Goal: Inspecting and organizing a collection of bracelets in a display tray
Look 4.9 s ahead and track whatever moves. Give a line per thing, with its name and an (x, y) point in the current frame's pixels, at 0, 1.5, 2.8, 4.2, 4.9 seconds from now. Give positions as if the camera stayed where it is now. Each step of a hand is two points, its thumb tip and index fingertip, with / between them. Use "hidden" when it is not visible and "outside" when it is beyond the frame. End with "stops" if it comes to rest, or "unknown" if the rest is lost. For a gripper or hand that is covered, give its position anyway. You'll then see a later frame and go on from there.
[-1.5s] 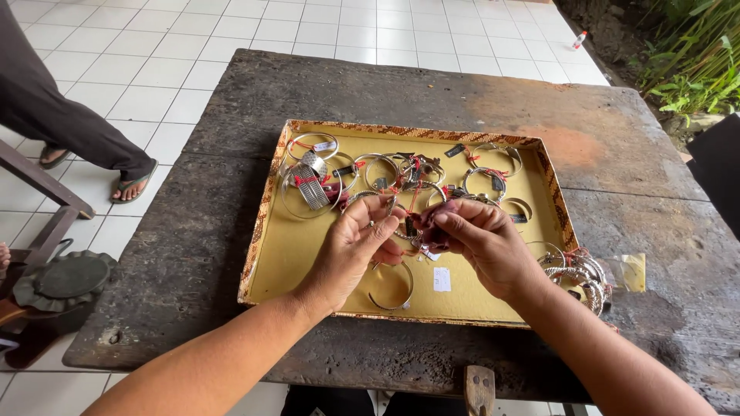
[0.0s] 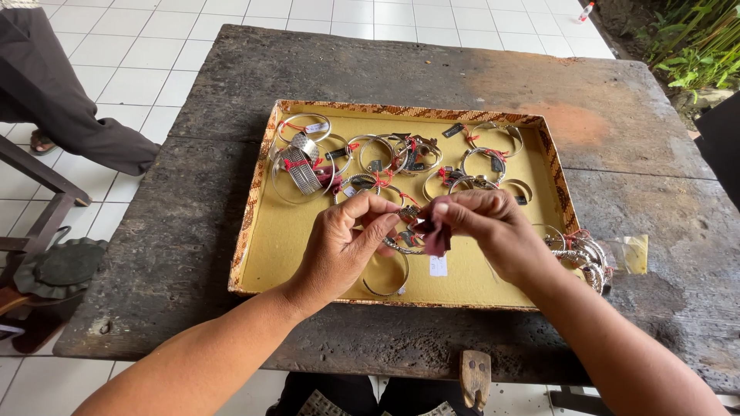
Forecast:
twisted silver cuff bracelet with tags: (407, 229) (413, 248) (408, 225) (417, 224) (427, 229)
maroon polishing cloth: (435, 232) (425, 234) (478, 174) (432, 223) (427, 219)
left hand: (396, 213)/(401, 213) (403, 226)/(406, 225) (390, 214)/(393, 214) (415, 240)/(419, 259) (423, 259)/(417, 266)
right hand: (435, 208)/(431, 229) (411, 230)/(413, 238) (486, 159)/(460, 159) (434, 215)/(432, 211) (426, 212)/(415, 203)

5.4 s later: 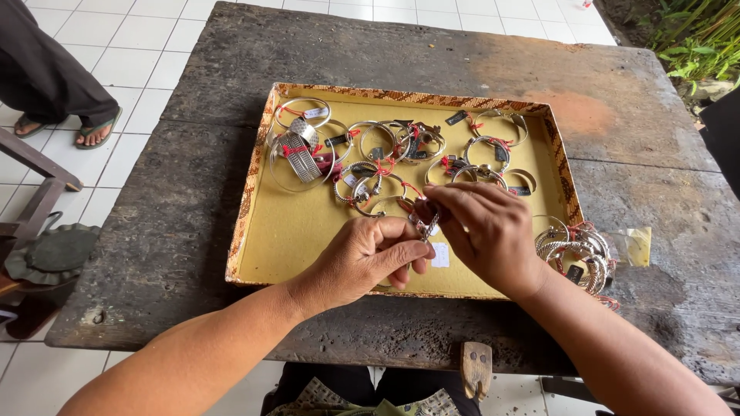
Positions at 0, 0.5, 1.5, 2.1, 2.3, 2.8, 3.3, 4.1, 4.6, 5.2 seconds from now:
twisted silver cuff bracelet with tags: (428, 226) (428, 218) (403, 206) (396, 224) (400, 232) (403, 244) (400, 225) (401, 229) (407, 211) (419, 223)
maroon polishing cloth: (428, 211) (431, 208) (438, 222) (429, 245) (419, 257) (425, 263) (416, 242) (413, 239) (413, 225) (414, 210)
left hand: (427, 247)/(424, 260) (423, 242)/(420, 251) (380, 186)/(385, 194) (382, 226)/(381, 232) (397, 253)/(398, 254) (398, 248)/(393, 255) (396, 229)/(396, 236) (402, 232)/(389, 253) (410, 236)/(404, 251) (413, 242)/(400, 255)
right hand: (437, 201)/(427, 194) (436, 197)/(430, 191) (443, 204)/(423, 229) (427, 223)/(423, 263) (407, 239)/(415, 277) (427, 247)/(430, 285) (421, 228)/(405, 218) (414, 230)/(405, 207) (425, 228)/(400, 207) (421, 209)/(409, 191)

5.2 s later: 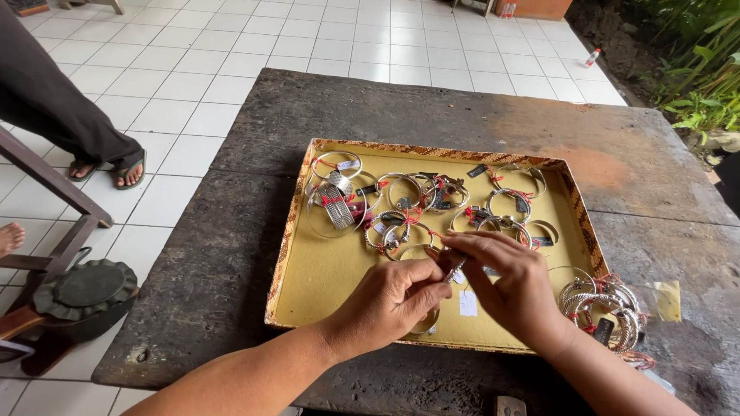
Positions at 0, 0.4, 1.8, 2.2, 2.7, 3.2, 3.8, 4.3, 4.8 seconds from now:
twisted silver cuff bracelet with tags: (454, 270) (459, 272) (453, 284) (469, 282) (461, 279) (470, 273) (464, 289) (468, 283) (458, 276)
maroon polishing cloth: (449, 258) (450, 259) (448, 274) (456, 261) (451, 266) (452, 257) (455, 272) (461, 266) (476, 296)
left hand: (450, 289)/(437, 301) (451, 295)/(433, 299) (455, 295)/(437, 311) (463, 311)/(446, 312) (458, 302)/(449, 313) (458, 302)/(448, 303) (462, 310)/(451, 311) (461, 306)/(448, 313) (432, 273)/(436, 290)
right hand: (455, 257)/(444, 240) (461, 254)/(449, 238) (463, 268)/(437, 252) (463, 258)/(448, 244) (463, 265)/(450, 245) (471, 260)/(451, 243) (459, 272)/(454, 251) (474, 264)/(451, 246) (505, 283)/(471, 316)

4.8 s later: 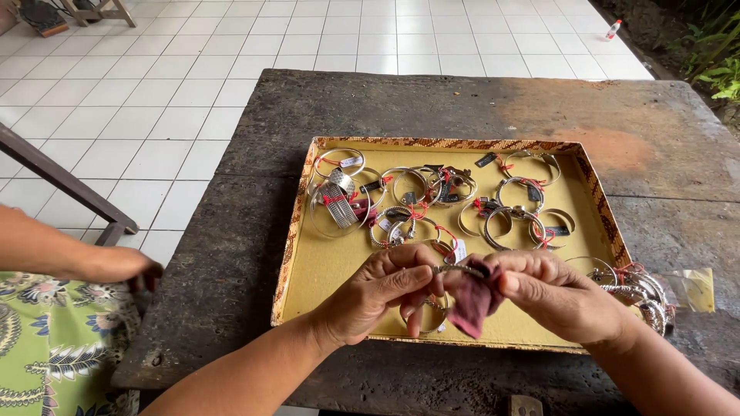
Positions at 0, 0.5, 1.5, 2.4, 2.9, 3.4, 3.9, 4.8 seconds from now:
twisted silver cuff bracelet with tags: (456, 277) (452, 317) (442, 277) (444, 277) (451, 269) (451, 289) (447, 297) (444, 248)
maroon polishing cloth: (474, 298) (466, 345) (459, 266) (453, 248) (466, 247) (448, 264) (437, 275) (463, 231)
left hand: (428, 274)/(434, 292) (455, 334)/(427, 338) (429, 277)/(432, 288) (431, 264)/(436, 283) (440, 281)/(435, 296) (459, 309)/(452, 330) (442, 279)/(448, 306) (425, 251)/(443, 267)
right hand: (502, 285)/(471, 318) (454, 337)/(466, 365) (472, 274)/(464, 258) (472, 269)/(465, 264) (482, 269)/(491, 263) (463, 289)/(465, 287) (462, 298)/(443, 265) (478, 247)/(480, 231)

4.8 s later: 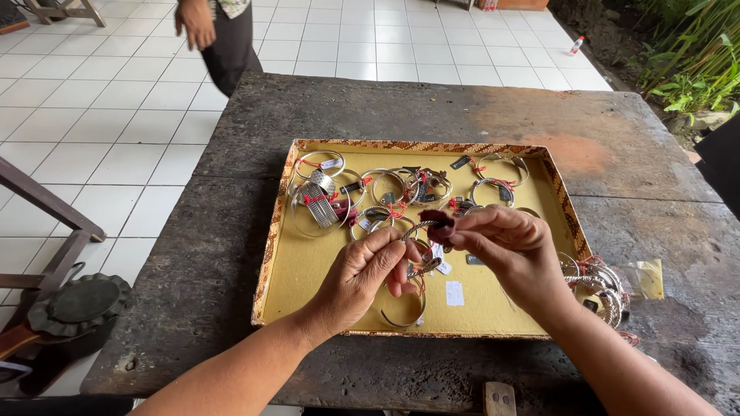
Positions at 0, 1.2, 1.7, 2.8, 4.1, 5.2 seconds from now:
twisted silver cuff bracelet with tags: (421, 243) (398, 220) (397, 235) (403, 231) (410, 213) (413, 251)
maroon polishing cloth: (438, 226) (444, 218) (411, 227) (468, 191) (434, 229) (419, 247)
left hand: (403, 245)/(420, 260) (372, 223)/(398, 226) (385, 243)/(406, 251) (398, 252)/(411, 258) (394, 242)/(405, 244) (407, 257)/(412, 270)
right hand: (453, 241)/(454, 226) (453, 219)/(443, 209) (410, 232)/(410, 229) (464, 191)/(470, 189) (426, 230)/(432, 224) (418, 245)/(419, 249)

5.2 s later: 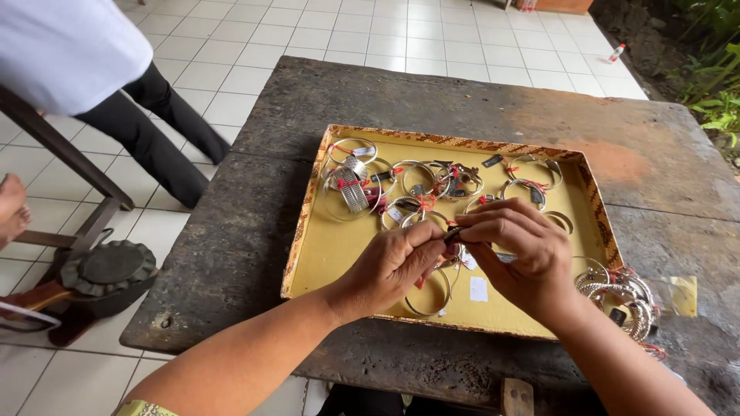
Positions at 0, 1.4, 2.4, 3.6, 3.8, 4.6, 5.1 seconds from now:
twisted silver cuff bracelet with tags: (449, 240) (455, 226) (452, 240) (465, 211) (457, 217) (449, 224) (452, 234)
maroon polishing cloth: (456, 237) (480, 215) (454, 213) (474, 214) (467, 216) (456, 215) (459, 228)
left hand: (443, 246)/(445, 259) (439, 232)/(438, 253) (444, 244)/(437, 265) (444, 202)/(447, 225) (434, 203)/(439, 228) (433, 210)/(436, 223) (452, 236)/(448, 232)
right hand: (454, 235)/(456, 239) (470, 210)/(478, 201) (462, 217)/(448, 211) (470, 209)/(470, 204) (463, 215)/(464, 205) (465, 216)/(462, 206) (457, 227)/(454, 220)

